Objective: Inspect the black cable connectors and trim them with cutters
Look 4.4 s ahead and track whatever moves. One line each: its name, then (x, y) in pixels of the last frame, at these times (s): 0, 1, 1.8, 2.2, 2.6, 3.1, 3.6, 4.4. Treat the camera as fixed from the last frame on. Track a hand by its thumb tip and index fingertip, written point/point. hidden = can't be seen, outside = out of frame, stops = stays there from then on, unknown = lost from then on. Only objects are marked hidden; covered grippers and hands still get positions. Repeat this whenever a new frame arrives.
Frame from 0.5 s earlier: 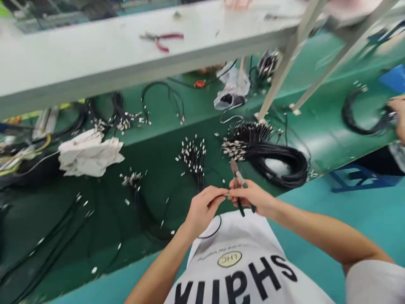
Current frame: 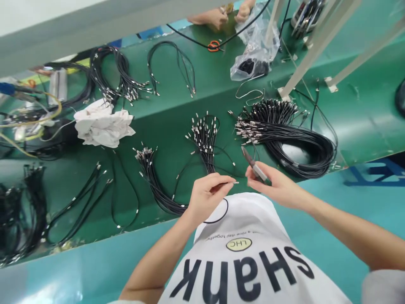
grey and green handled cutters: (256, 167) (256, 195) (257, 198) (254, 196) (258, 197) (257, 196) (256, 198) (261, 203)
black cable with metal connectors: (223, 215) (221, 197) (222, 200) (222, 198) (223, 199) (223, 199) (223, 201) (230, 203)
left hand: (232, 184)/(236, 183) (234, 197)/(238, 196) (235, 200)/(240, 198) (233, 198)/(240, 198) (234, 201)/(242, 200) (233, 201)/(240, 201) (232, 201)/(240, 202) (239, 206)/(245, 207)
right hand: (249, 183)/(249, 180) (283, 192)/(275, 193) (280, 194)/(277, 195) (285, 197)/(273, 195) (288, 198)/(274, 193) (286, 194)/(272, 188) (288, 198)/(272, 193) (288, 212)/(279, 208)

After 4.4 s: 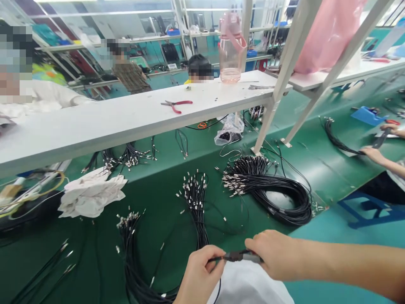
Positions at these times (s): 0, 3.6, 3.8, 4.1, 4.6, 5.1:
grey and green handled cutters: (242, 256) outside outside outside (244, 289) (259, 242)
black cable with metal connectors: (215, 260) hidden hidden outside outside (248, 273)

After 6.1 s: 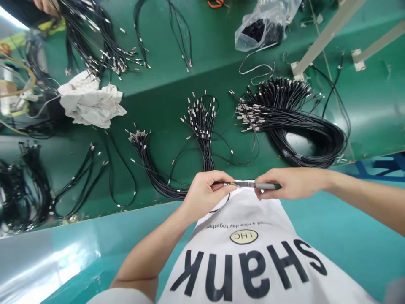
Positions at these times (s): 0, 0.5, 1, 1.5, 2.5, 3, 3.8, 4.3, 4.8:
grey and green handled cutters: (257, 185) (256, 182) (262, 186) (275, 199) (266, 191) (269, 195) (263, 185) (259, 183) (259, 186)
black cable with metal connectors: (221, 186) (223, 186) (231, 189) (232, 196) (239, 211) (237, 215) (234, 203) (228, 198) (227, 195)
left hand: (235, 187)/(236, 187) (234, 187)/(237, 185) (240, 187)/(244, 190) (246, 197)/(248, 201) (245, 195)/(248, 197) (247, 198)/(249, 202) (243, 190)/(244, 193) (237, 187)/(240, 191) (236, 189)/(241, 193)
right hand: (262, 196)/(263, 200) (281, 182)/(268, 178) (294, 186)/(279, 184) (288, 222)/(282, 216) (300, 198)/(284, 187) (294, 205)/(286, 197) (291, 188)/(278, 182) (284, 185)/(275, 181) (291, 189)/(277, 185)

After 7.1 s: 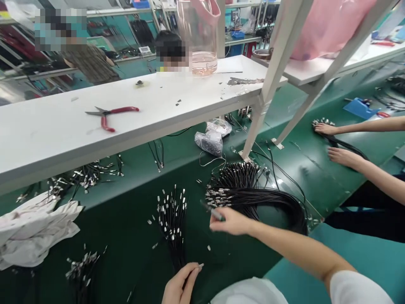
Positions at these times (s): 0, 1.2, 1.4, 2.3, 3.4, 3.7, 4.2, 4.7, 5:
grey and green handled cutters: (215, 214) outside outside outside outside outside outside outside outside
black cable with metal connectors: (189, 275) hidden outside outside outside outside outside outside outside
right hand: (212, 228)/(214, 224) outside outside outside outside outside outside outside outside

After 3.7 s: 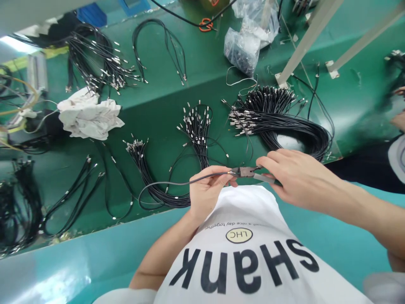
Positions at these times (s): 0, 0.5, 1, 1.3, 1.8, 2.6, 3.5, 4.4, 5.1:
grey and green handled cutters: (252, 172) (250, 173) (250, 171) (251, 171) (253, 172) (251, 169) (255, 173) (255, 130) (246, 148)
black cable with metal connectors: (142, 191) (149, 187) (158, 177) (154, 182) (153, 181) (161, 178) (154, 184) (185, 143) hidden
black cable with metal connectors: (252, 150) (252, 150) (252, 150) (252, 150) (252, 150) (252, 150) (252, 150) (248, 148) (241, 113)
left hand: (232, 173)/(230, 172) (231, 172)/(230, 172) (229, 171)/(229, 172) (231, 173)/(231, 173) (234, 174)/(234, 172) (228, 170)/(229, 169) (232, 173)/(232, 172) (220, 126)/(218, 132) (258, 74)/(257, 81)
right hand: (270, 176)/(263, 171) (264, 179)/(265, 181) (261, 178)/(256, 174) (269, 176)/(260, 169) (275, 173)/(269, 172) (259, 178)/(259, 174) (272, 174)/(271, 174) (249, 133)/(252, 135) (244, 150)/(243, 150)

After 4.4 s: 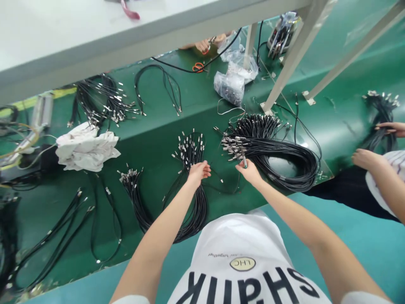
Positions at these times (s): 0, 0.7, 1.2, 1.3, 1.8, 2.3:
grey and green handled cutters: (244, 161) (235, 182) (281, 153) (283, 162) (271, 199) (265, 197)
black cable with metal connectors: (238, 182) (225, 157) (250, 169) (253, 174) (240, 186) (237, 191)
left hand: (211, 160)/(209, 165) (240, 118)/(241, 122) (264, 167)/(263, 170) (264, 173)/(263, 174) (260, 186)/(261, 189) (258, 188)/(259, 190)
right hand: (238, 166)/(241, 166) (233, 184)/(233, 183) (266, 159)/(269, 159) (269, 167)/(272, 167) (272, 207)/(275, 199) (267, 206)/(272, 200)

